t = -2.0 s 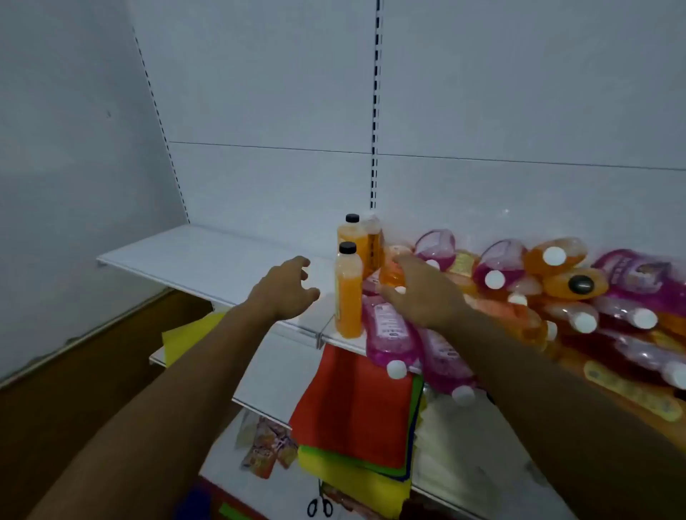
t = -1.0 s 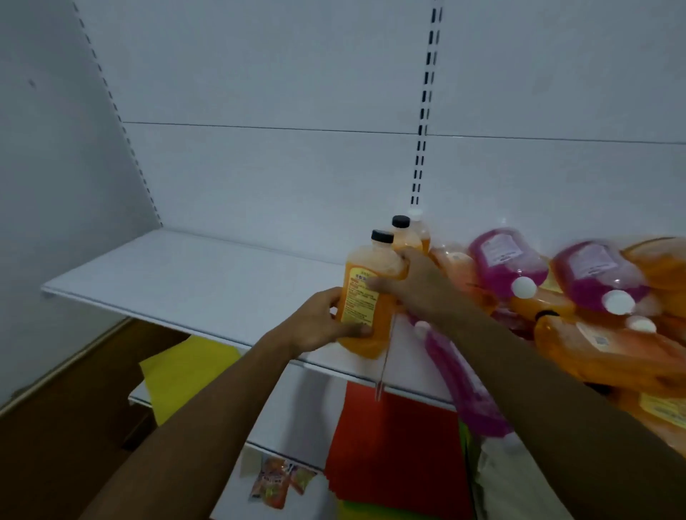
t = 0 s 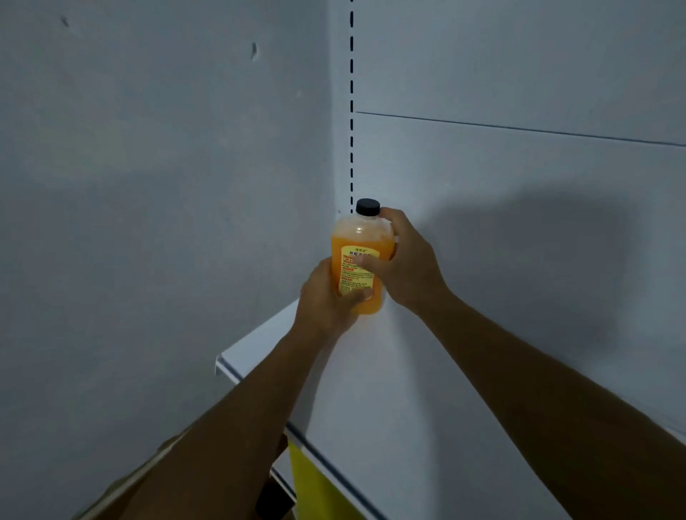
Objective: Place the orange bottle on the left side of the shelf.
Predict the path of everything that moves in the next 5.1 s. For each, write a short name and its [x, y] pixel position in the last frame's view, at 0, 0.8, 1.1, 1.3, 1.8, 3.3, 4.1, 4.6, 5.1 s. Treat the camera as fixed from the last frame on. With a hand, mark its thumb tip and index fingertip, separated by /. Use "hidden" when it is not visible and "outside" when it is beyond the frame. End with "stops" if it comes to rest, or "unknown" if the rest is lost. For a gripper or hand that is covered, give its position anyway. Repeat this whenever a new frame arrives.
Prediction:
orange bottle with black cap: [361, 259] [358, 242] stops
orange bottle with black cap: outside outside outside outside outside [324, 269] [433, 330] stops
left hand: [376, 289]/[355, 268] [397, 314]/[351, 278] [628, 472]/[563, 391] outside outside [335, 285]/[327, 260] [582, 453]/[564, 414] outside outside
right hand: [352, 257]/[370, 213] [407, 280]/[431, 236] [683, 432]/outside outside outside [336, 261]/[351, 226] [665, 409]/[664, 381] outside outside

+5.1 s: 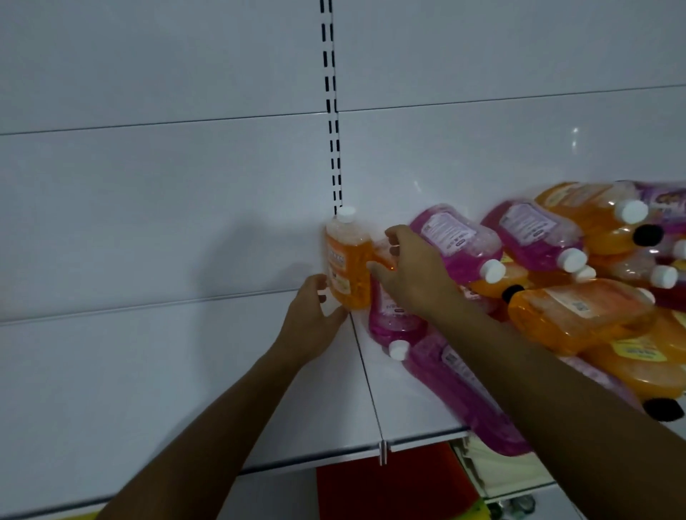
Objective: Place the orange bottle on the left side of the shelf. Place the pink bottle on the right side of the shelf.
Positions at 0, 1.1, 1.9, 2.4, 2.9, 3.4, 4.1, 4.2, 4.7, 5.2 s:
orange bottle with white cap: [349, 261] [202, 274] stops
pink bottle with white cap: [458, 242] [458, 242] [458, 242] [458, 242] [458, 242] [451, 240] [641, 175] outside outside outside
left hand: [352, 300]/[331, 272] [219, 297]/[191, 267] [202, 308]/[176, 307] [385, 320]/[364, 298] [423, 250]/[409, 222] [458, 267]/[446, 220] [648, 208]/[638, 147] outside outside outside
right hand: [367, 259]/[384, 227] [192, 260]/[192, 226] [233, 270]/[249, 227] [436, 292]/[442, 253] [476, 276]/[497, 227] [463, 250]/[488, 212] outside outside outside outside

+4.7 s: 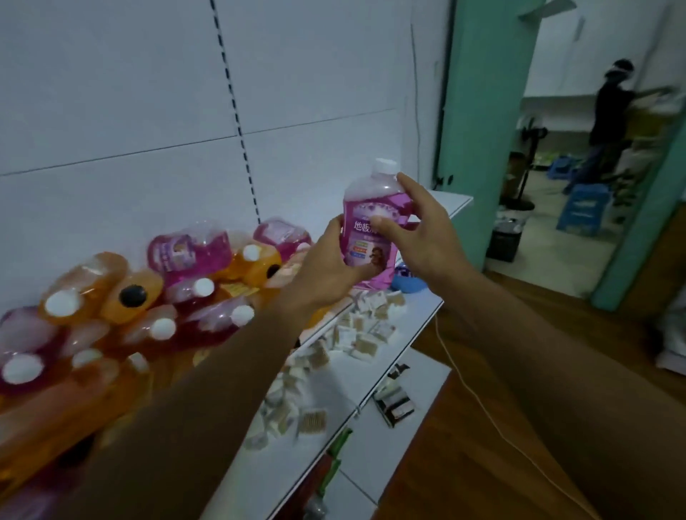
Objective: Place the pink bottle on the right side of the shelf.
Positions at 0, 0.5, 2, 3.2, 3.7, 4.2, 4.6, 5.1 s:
pink bottle with white cap: [375, 225] [436, 190] [402, 165] stops
pink bottle with white cap: [190, 253] [190, 253] [190, 253] [190, 253] [217, 201] [321, 188] [398, 172] [426, 173]
left hand: [385, 265]/[363, 222] [448, 206]/[435, 188] [392, 195]/[372, 182] [229, 228]/[183, 212] [225, 187]/[188, 183] [327, 189]/[309, 189] [400, 186]/[389, 185] [428, 189]/[415, 186]
right hand: [372, 216]/[398, 175] [437, 179]/[451, 155] [388, 173]/[390, 151] [283, 231]/[272, 222] [270, 212]/[259, 203] [326, 172]/[317, 178] [397, 159]/[396, 155] [426, 165]/[425, 154]

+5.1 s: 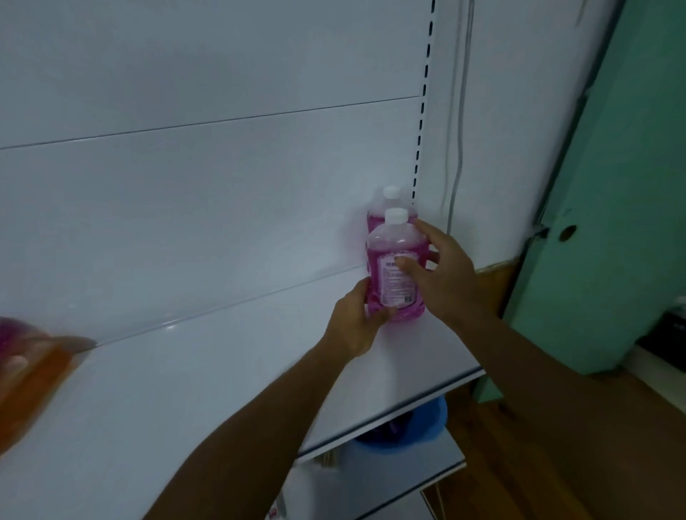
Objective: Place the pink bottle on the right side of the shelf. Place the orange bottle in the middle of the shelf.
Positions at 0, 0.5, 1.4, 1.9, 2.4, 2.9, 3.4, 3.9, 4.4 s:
pink bottle with white cap: [396, 268] [386, 254] [386, 254] [386, 254] [386, 254] [386, 254] [386, 254] [386, 254] hidden
pink bottle with white cap: [11, 335] [11, 335] outside outside [233, 285] [408, 288] [460, 277] [453, 283] hidden
left hand: [398, 301]/[384, 279] [371, 301]/[341, 268] outside outside [232, 297]/[222, 265] [430, 285]/[404, 242] [459, 267]/[442, 243] [320, 279]/[306, 244] outside
right hand: [398, 252]/[414, 219] [364, 235]/[391, 192] outside outside [222, 290]/[252, 267] [402, 301]/[423, 268] [449, 298]/[464, 279] [330, 322]/[346, 303] outside

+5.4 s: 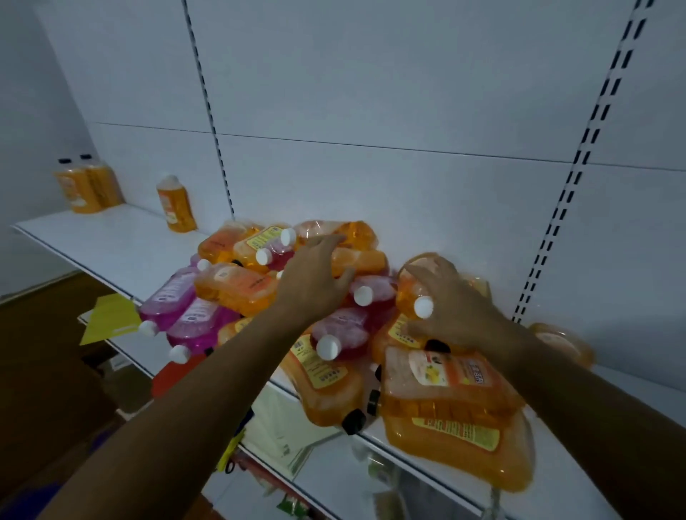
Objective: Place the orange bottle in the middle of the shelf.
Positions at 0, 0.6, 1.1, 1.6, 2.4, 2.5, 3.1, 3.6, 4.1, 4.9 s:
orange bottle with white cap: [420, 283] [411, 257] [351, 250] [117, 236] [106, 215] [114, 211] [141, 200] [131, 194] stops
orange bottle with white cap: [223, 242] [223, 242] [223, 242] [223, 242] [223, 242] [223, 242] [223, 242] [223, 242] [214, 238] [185, 225]
left hand: [353, 263]/[342, 232] [374, 279]/[368, 230] [351, 277]/[326, 228] [145, 268]/[104, 213] [129, 239]/[117, 223] [136, 234]/[127, 221] [166, 222]/[171, 214] [165, 231]/[160, 229] [221, 220]/[236, 212] [208, 203]/[223, 201]
right hand: [399, 327]/[404, 267] [404, 276]/[411, 237] [353, 235]/[356, 209] [106, 237]/[133, 185] [100, 213]/[116, 187] [111, 210]/[123, 178] [156, 201]/[172, 189] [161, 217]/[177, 191] [189, 253]/[216, 219] [208, 259]/[181, 214]

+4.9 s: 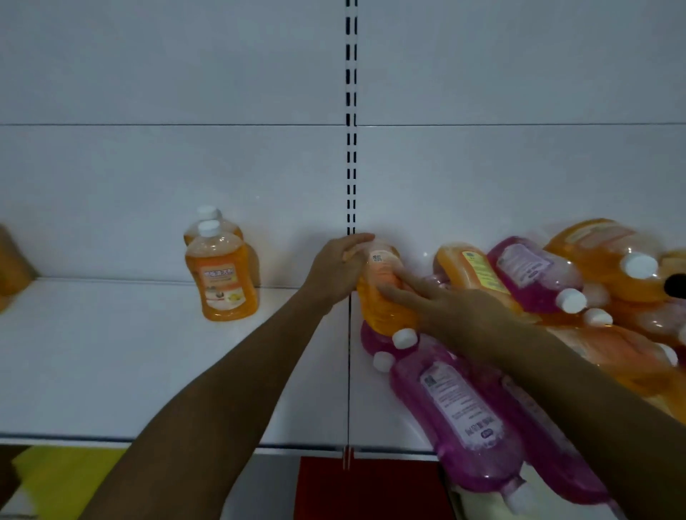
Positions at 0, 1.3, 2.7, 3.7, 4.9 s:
orange bottle with white cap: [386, 292] [196, 297] [208, 301] stops
orange bottle with black cap: [475, 276] [475, 276] [475, 276] [466, 275] [3, 367]
left hand: [362, 243]/[372, 234] [206, 335]/[189, 327] [503, 304]/[503, 258] [475, 298]/[465, 260] outside
right hand: [424, 331]/[380, 275] [181, 282]/[197, 236] [596, 290]/[599, 244] [516, 304]/[512, 273] [29, 421]/[67, 388]

